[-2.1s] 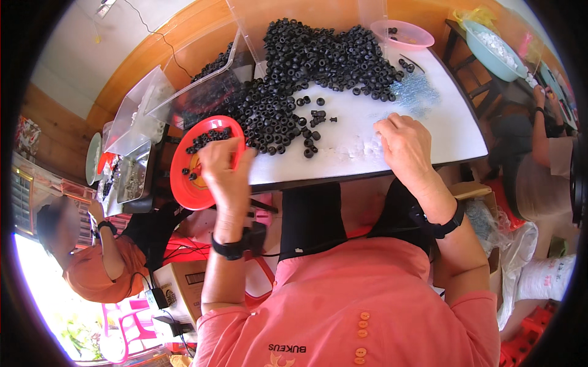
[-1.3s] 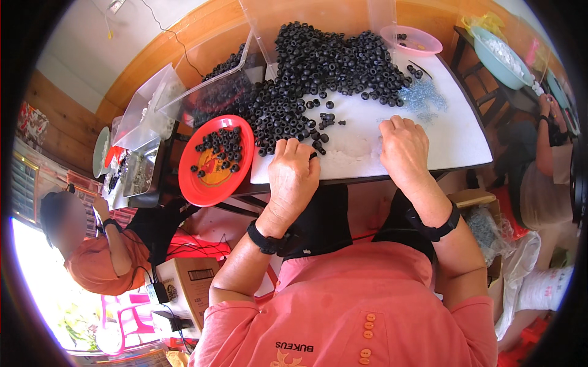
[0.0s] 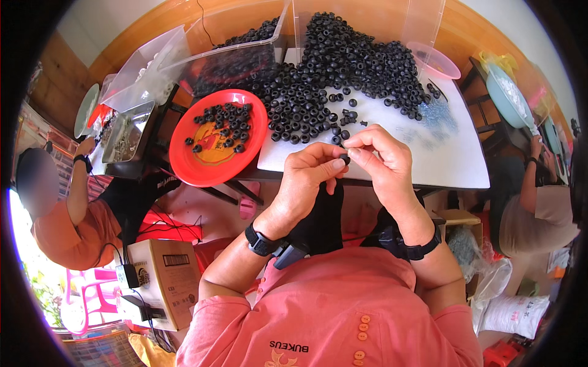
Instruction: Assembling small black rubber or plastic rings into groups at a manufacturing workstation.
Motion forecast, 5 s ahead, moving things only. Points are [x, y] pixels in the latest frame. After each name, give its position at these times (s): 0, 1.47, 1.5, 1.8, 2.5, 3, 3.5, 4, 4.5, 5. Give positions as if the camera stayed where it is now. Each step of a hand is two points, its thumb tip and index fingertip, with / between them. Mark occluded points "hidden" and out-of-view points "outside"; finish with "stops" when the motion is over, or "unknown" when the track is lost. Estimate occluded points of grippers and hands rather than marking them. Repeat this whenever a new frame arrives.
black plastic ring: [345, 159] [348, 165] [347, 165] [343, 162] [332, 157] [327, 131] [335, 140] [332, 150] [334, 154] [335, 155]
small black plastic pin: [364, 123] [364, 123] [364, 123] [364, 123] [369, 135] [362, 137] [354, 140] [345, 143] hidden hidden
left hand: [340, 158]/[343, 153] [349, 170]/[350, 162] [348, 170]/[350, 162] [344, 168]/[344, 161] [329, 162]/[333, 153] [325, 134]/[327, 125] [328, 143]/[331, 135] [329, 153]/[332, 145] [331, 156]/[334, 149] [331, 157]/[332, 151]
right hand: [354, 149]/[354, 147] [354, 163]/[354, 156] [355, 164]/[354, 157] [357, 169]/[348, 159] [375, 137]/[371, 130] [329, 185]/[326, 181] [323, 193]/[325, 185] [350, 146]/[354, 142] [340, 148]/[348, 148] [348, 153]/[348, 150]

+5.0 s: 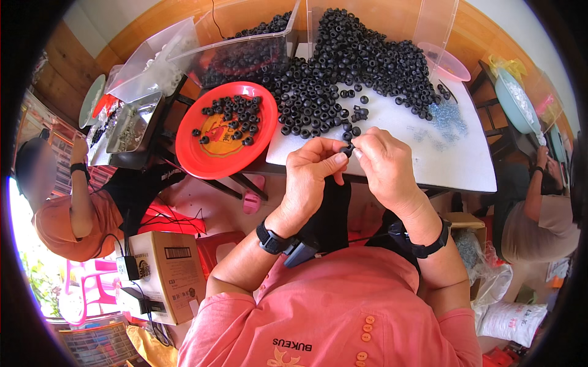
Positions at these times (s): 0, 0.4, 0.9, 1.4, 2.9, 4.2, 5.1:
black plastic ring: [346, 151] [346, 152] [348, 156] [352, 161] [349, 189] hidden hidden
left hand: [341, 153]/[343, 147] [342, 154]/[344, 148] [344, 157]/[347, 152] [346, 161]/[350, 158] [342, 185]/[347, 191] [353, 167]/[355, 158] [354, 167]/[359, 159]
right hand: [360, 150]/[360, 146] [357, 149]/[360, 149] [358, 156]/[361, 153] [362, 160]/[365, 159] [342, 193]/[355, 186] [361, 162]/[364, 161] [366, 159]/[368, 160]

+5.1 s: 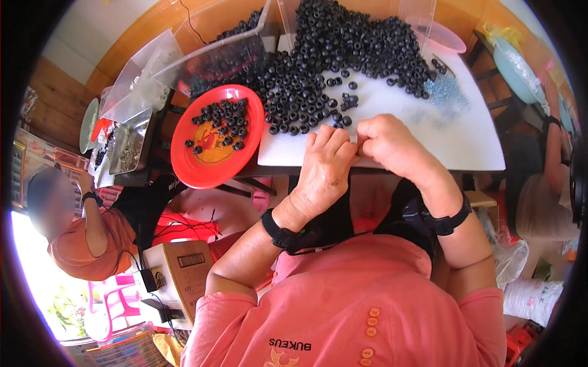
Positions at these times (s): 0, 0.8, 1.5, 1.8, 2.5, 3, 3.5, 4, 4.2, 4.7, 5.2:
left hand: [351, 159]/[355, 151] [351, 154]/[350, 150] [324, 232]/[337, 187] outside [428, 160]/[429, 117] [413, 182]/[413, 139] [396, 194]/[398, 153] [366, 191]/[365, 162] [333, 172]/[332, 153] [328, 133]/[335, 121] [330, 151]/[335, 141]
right hand: [362, 150]/[364, 150] [360, 149]/[364, 150] [374, 160]/[377, 159] [370, 170]/[376, 171] [435, 111]/[443, 95] [415, 134]/[425, 113] [398, 143]/[404, 123] [402, 121]/[402, 118] [395, 116]/[395, 113] [395, 141]/[388, 139] [375, 153]/[373, 150]

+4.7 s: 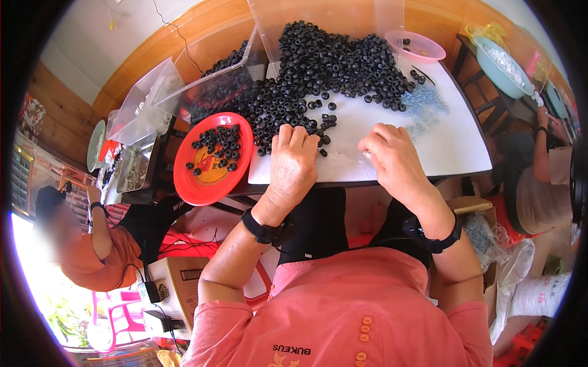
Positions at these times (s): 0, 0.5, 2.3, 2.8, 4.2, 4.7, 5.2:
black plastic ring: hidden [319, 162] [308, 165] [309, 163] [337, 161] stops
left hand: [312, 151]/[317, 139] [314, 167]/[317, 157] [308, 170]/[312, 156] [307, 170]/[311, 154] [334, 165]/[335, 157] stops
right hand: [373, 153]/[366, 151] [353, 166]/[350, 163] [336, 151]/[331, 149] [341, 160]/[342, 157] stops

